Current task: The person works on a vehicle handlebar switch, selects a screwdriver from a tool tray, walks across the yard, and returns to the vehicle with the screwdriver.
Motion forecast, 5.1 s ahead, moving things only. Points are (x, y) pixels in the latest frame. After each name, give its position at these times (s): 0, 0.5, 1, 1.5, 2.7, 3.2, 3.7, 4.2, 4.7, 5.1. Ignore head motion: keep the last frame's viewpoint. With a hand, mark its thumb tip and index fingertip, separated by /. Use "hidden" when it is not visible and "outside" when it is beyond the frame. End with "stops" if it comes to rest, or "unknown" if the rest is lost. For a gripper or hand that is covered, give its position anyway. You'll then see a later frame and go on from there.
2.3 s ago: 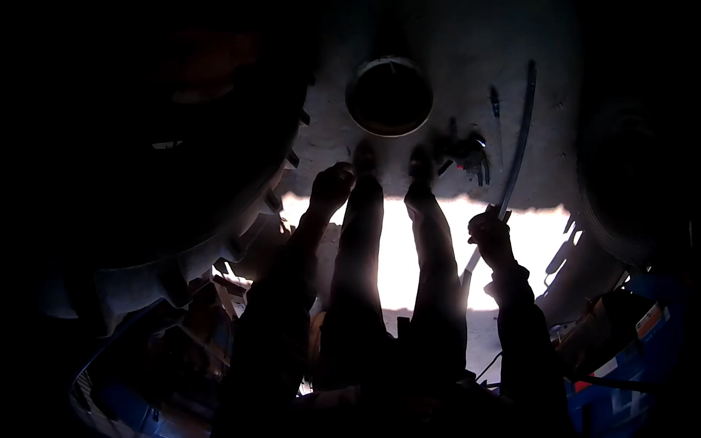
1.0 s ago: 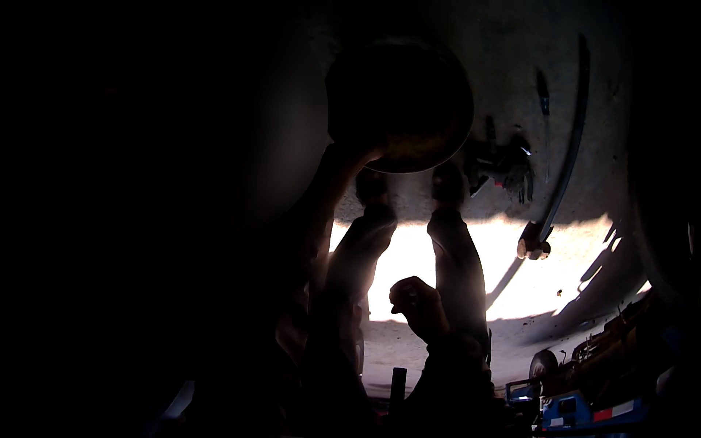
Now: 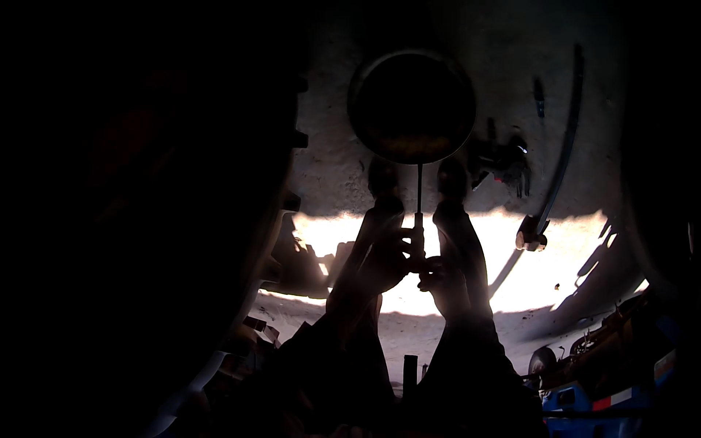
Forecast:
red-handled screwdriver: (418, 219) (466, 309) outside outside outside outside outside (371, 435) (343, 430) (326, 417)
left hand: (423, 246)/(418, 231) (449, 367)/(455, 342) unknown
right hand: (420, 274)/(422, 267) (439, 362)/(438, 362) outside outside outside outside outside/(402, 437) (371, 437)/(370, 434) (347, 432)/(346, 430) (329, 419)/(329, 417)

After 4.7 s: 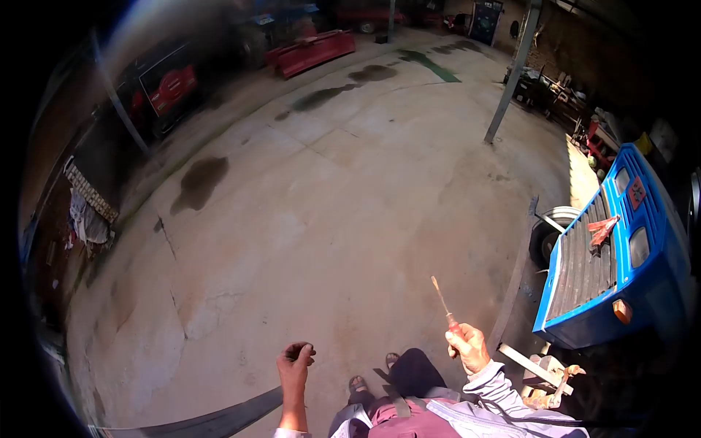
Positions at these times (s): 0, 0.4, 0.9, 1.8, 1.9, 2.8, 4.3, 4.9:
red-handled screwdriver: (447, 313) (428, 217) (428, 145) (446, 110) (445, 100) (440, 86) (433, 51) (427, 55)
left hand: (307, 346)/(308, 346) (337, 263)/(335, 265) (324, 241)/(322, 243) (366, 120)/(365, 122) (368, 113)/(367, 115) (386, 78)/(385, 81) (402, 58)/(400, 60) (396, 46)/(395, 48)
right hand: (448, 333)/(451, 337) (430, 232)/(432, 237) (427, 149)/(432, 152) (445, 111)/(449, 114) (444, 101)/(447, 104) (441, 86)/(444, 88) (434, 51)/(436, 52) (429, 54)/(430, 55)

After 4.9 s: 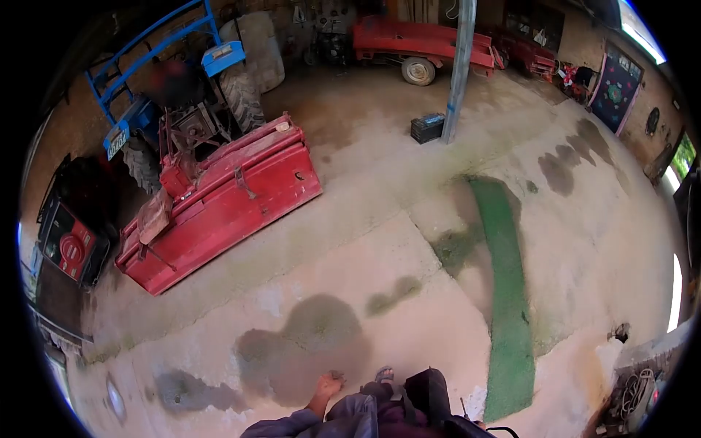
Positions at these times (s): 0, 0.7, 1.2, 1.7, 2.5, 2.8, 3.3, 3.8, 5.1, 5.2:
red-handled screwdriver: (464, 411) (498, 242) (464, 198) (440, 152) (388, 86) (383, 84) (375, 79) (347, 58) (309, 46) (306, 45)
left hand: (344, 379)/(343, 376) (374, 323)/(370, 325) (359, 213)/(358, 214) (354, 156)/(353, 158) (339, 129)/(338, 132) (321, 97)/(321, 101) (318, 87)/(317, 89) (313, 82)/(313, 84) (283, 71)/(283, 73) (281, 65)/(281, 67)
right hand: (462, 423)/(466, 426) (498, 248)/(503, 252) (464, 202)/(469, 207) (441, 153)/(446, 156) (388, 86)/(392, 88) (385, 84)/(387, 86) (374, 78)/(379, 79) (347, 57)/(350, 58) (308, 45)/(311, 46) (305, 44)/(308, 46)

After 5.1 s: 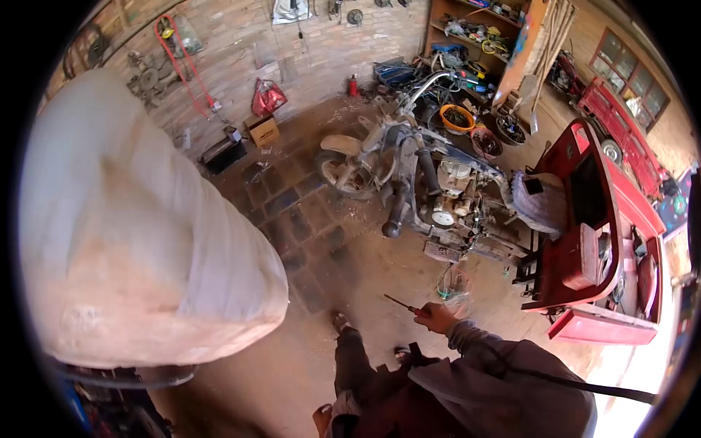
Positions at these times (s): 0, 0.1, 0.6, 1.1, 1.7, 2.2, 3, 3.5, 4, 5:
red-handled screwdriver: (410, 308) (397, 298) (347, 222) (330, 177) (319, 136) (323, 104) (383, 68) (408, 68) (434, 79) (469, 86)
left hand: (328, 407)/(326, 403) (311, 387)/(309, 383) (280, 259)/(280, 257) (266, 216)/(266, 216) (233, 157)/(233, 160) (264, 112)/(263, 112) (343, 62)/(342, 64) (417, 60)/(417, 63) (456, 75)/(457, 80) (497, 97)/(494, 104)
right hand: (415, 320)/(422, 316) (399, 311)/(407, 309) (345, 226)/(354, 227) (329, 179)/(336, 186) (312, 136)/(317, 146) (316, 102)/(321, 110) (376, 64)/(377, 71) (401, 63)/(401, 70) (428, 71)/(425, 77) (469, 78)/(465, 82)

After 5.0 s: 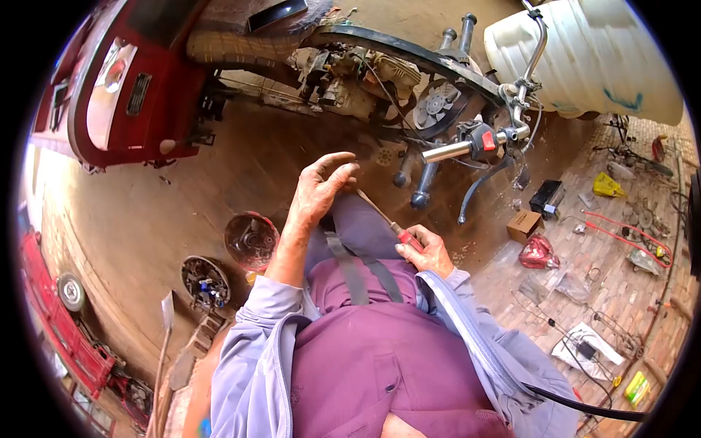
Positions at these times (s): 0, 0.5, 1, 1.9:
red-handled screwdriver: (394, 227) (409, 198) (505, 181) (531, 178)
left hand: (349, 166)/(351, 156) (351, 125)/(358, 124) (422, 117)/(425, 118) (475, 151)/(461, 120)
right hand: (399, 248)/(403, 240) (402, 220)/(410, 214) (480, 181)/(486, 193) (525, 192)/(522, 193)

